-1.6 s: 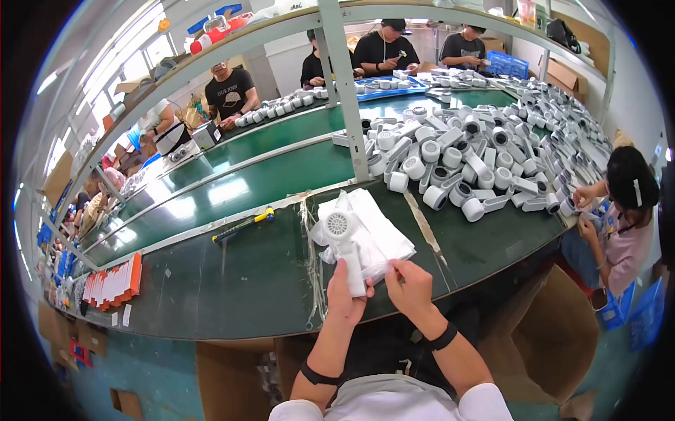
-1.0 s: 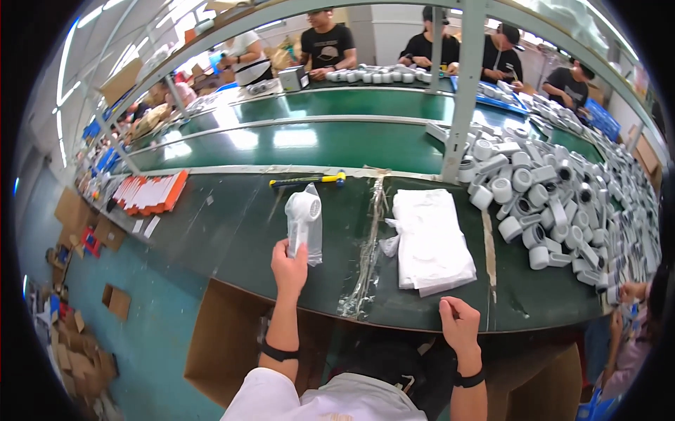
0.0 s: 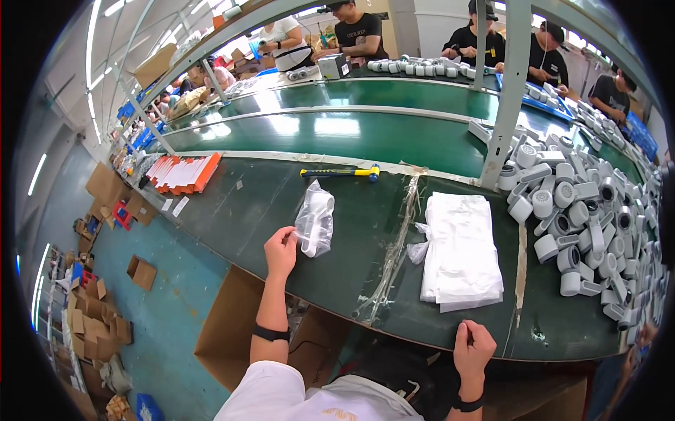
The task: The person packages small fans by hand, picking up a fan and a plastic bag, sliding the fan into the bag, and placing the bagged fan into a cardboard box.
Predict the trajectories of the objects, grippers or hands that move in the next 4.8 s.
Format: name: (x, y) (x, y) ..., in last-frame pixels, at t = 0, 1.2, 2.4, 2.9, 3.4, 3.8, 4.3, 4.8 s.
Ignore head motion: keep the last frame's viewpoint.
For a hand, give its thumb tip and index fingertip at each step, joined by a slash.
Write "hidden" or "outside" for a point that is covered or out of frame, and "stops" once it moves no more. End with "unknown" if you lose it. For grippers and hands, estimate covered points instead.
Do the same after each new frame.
white handheld fan: (577, 285) (577, 285) (569, 295) (526, 318) (522, 319) (519, 318) (520, 319) (505, 311)
left hand: (295, 234)/(294, 229) (296, 253)/(297, 246) (377, 283)/(376, 278) (471, 305)/(478, 290) (463, 296)/(463, 284) (458, 284)/(454, 280) (463, 291)/(460, 277) (459, 308)/(463, 293)

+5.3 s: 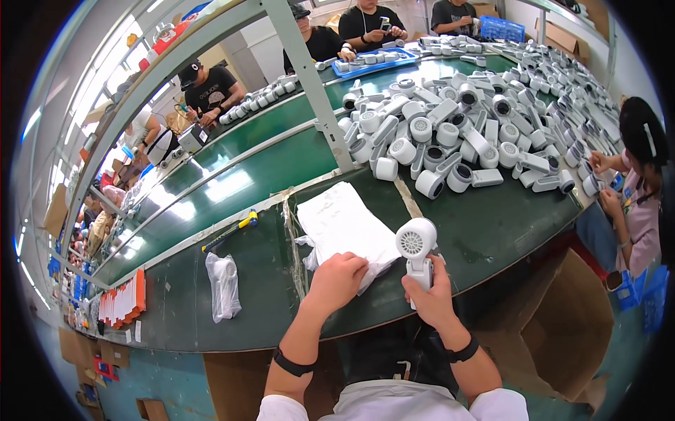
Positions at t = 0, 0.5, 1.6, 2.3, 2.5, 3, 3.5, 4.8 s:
white handheld fan: (418, 257) (407, 251) (377, 224) (398, 226) (409, 233) (379, 282) (375, 255) (366, 242)
clear plastic bag: (348, 240) (353, 244) (338, 240) (342, 243) (345, 242) (343, 238) (348, 246) (366, 249)
left hand: (367, 271)/(364, 267) (356, 258)/(355, 253) (351, 249)/(353, 241) (331, 238)/(333, 231) (345, 238)/(348, 237) (349, 243)/(356, 244) (358, 257)/(359, 249) (341, 281)/(336, 261)
right hand: (406, 278)/(418, 258) (383, 275)/(403, 253) (359, 250)/(379, 228) (379, 251)/(394, 232) (393, 258)/(409, 233) (392, 297)/(390, 246) (380, 272)/(386, 237) (372, 250)/(370, 236)

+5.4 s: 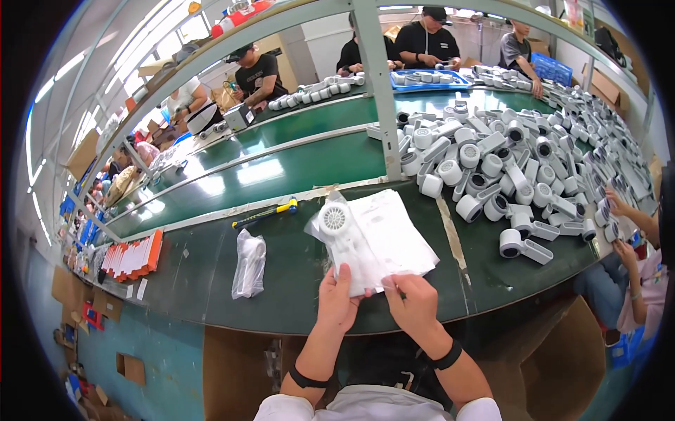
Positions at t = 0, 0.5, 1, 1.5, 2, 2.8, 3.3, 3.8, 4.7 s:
white handheld fan: (342, 242) (267, 262) stops
clear plastic bag: (341, 242) (267, 266) stops
white handheld fan: (522, 246) (522, 246) (522, 246) (522, 246) (522, 246) (522, 246) (522, 246) (518, 253) (463, 270)
left hand: (344, 263)/(356, 258) (270, 281)/(258, 277) (283, 289)/(271, 282) (253, 287)/(247, 276) (229, 298)/(225, 292) (228, 296)/(225, 292) (299, 312)/(296, 306) (317, 307)/(315, 302) (400, 279)/(398, 274)
right hand: (387, 281)/(391, 280) (398, 304)/(400, 302) (402, 302)/(403, 302) (404, 306)/(406, 305) (404, 306)/(406, 305) (402, 308)/(405, 306) (471, 281)/(475, 275) (529, 271)/(532, 255) (448, 284)/(456, 279)

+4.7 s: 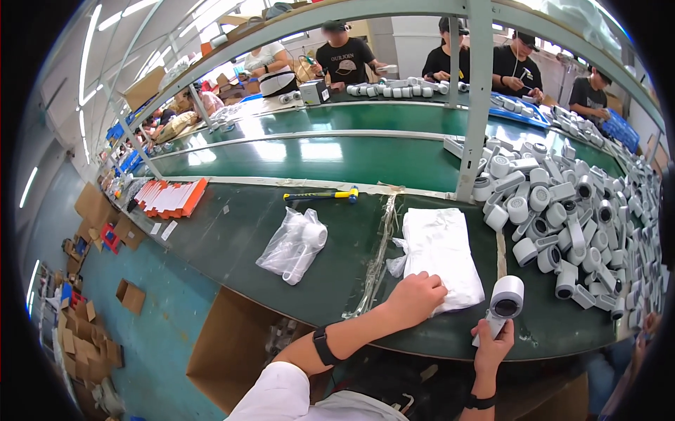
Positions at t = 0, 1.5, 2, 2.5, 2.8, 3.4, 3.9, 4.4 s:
white handheld fan: (501, 309) (503, 310) (490, 306) (483, 280) (483, 283) (484, 286) (478, 319) (453, 317)
left hand: (439, 300)/(439, 295) (442, 291)/(447, 282) (445, 287)/(445, 283) (443, 293)/(444, 283) (440, 284)/(439, 280) (432, 269)/(435, 265) (441, 268)/(441, 269) (436, 280)/(440, 279)
right hand: (483, 319)/(491, 316) (480, 317)/(493, 310) (462, 315)/(479, 309) (454, 290)/(466, 286) (455, 293)/(468, 290) (455, 295)/(468, 292) (461, 329)/(473, 316) (451, 332)/(460, 298)

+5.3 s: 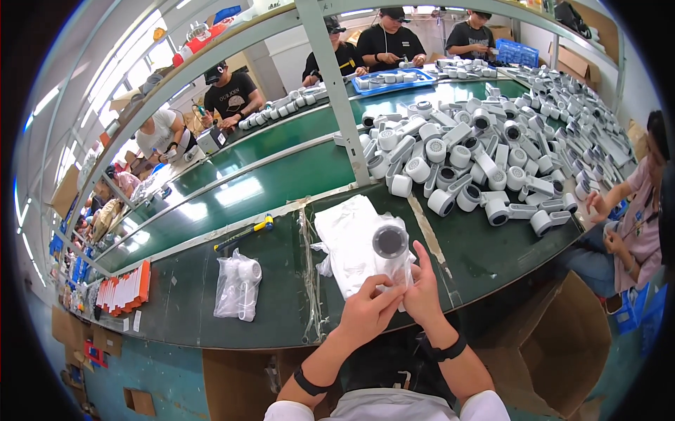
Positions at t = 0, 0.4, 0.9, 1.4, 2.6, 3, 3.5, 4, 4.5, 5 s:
white handheld fan: (248, 285) (248, 285) (248, 285) (248, 285) (248, 285) (248, 285) (242, 284) (237, 284) (232, 283) (230, 288)
clear plastic bag: (244, 287) (244, 287) (244, 287) (244, 287) (244, 287) (244, 287) (240, 286) (237, 284) (234, 283) (229, 290)
white handheld fan: (392, 259) (382, 265) (324, 256) (263, 283) (262, 286) (262, 286) (262, 286) (267, 273) (249, 277) (247, 283)
clear plastic bag: (388, 259) (384, 269) (314, 253) (265, 290) (261, 290) (261, 290) (261, 290) (268, 275) (251, 279) (247, 290)
left hand: (398, 298)/(401, 290) (366, 284)/(359, 264) (332, 279)/(333, 266) (267, 304)/(253, 302) (243, 324)/(241, 319) (261, 324)/(245, 315) (279, 302)/(249, 276) (274, 293)/(253, 273) (260, 291)/(238, 280) (311, 314)/(297, 299)
right hand: (395, 274)/(409, 246) (388, 271)/(386, 258) (383, 282)/(383, 278) (379, 311)/(379, 306) (386, 312)/(387, 309) (390, 308)/(391, 305) (388, 304)/(391, 298) (388, 304)/(392, 298) (387, 307)/(392, 301) (408, 308)/(407, 302)

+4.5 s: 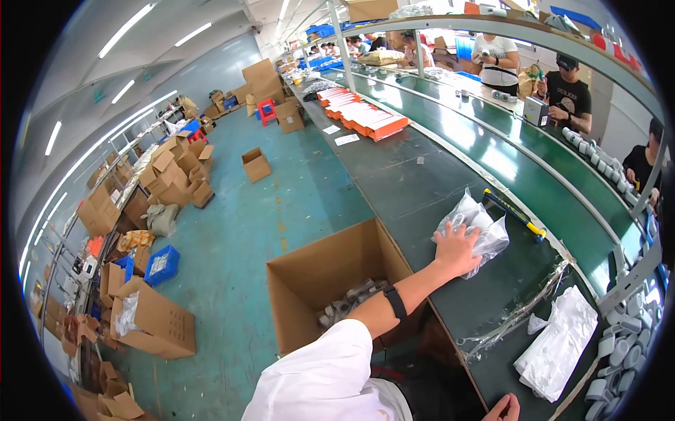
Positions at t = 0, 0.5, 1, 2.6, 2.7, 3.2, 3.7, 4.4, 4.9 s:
white handheld fan: hidden hidden hidden outside (538, 420) (528, 396) (538, 392) (544, 377) (557, 387)
clear plastic bag: hidden hidden hidden (562, 347) (561, 346) (564, 351) (564, 360) (547, 375) (549, 388)
left hand: (477, 259)/(477, 231) (483, 326)/(494, 307) (480, 324)/(491, 310) (540, 365)/(541, 362) (543, 363)/(544, 359) (552, 359)/(554, 357) (546, 372)/(550, 371) (524, 407)/(532, 407) (522, 399)/(539, 379)
right hand: (508, 394)/(511, 394) (512, 413)/(517, 411) unknown

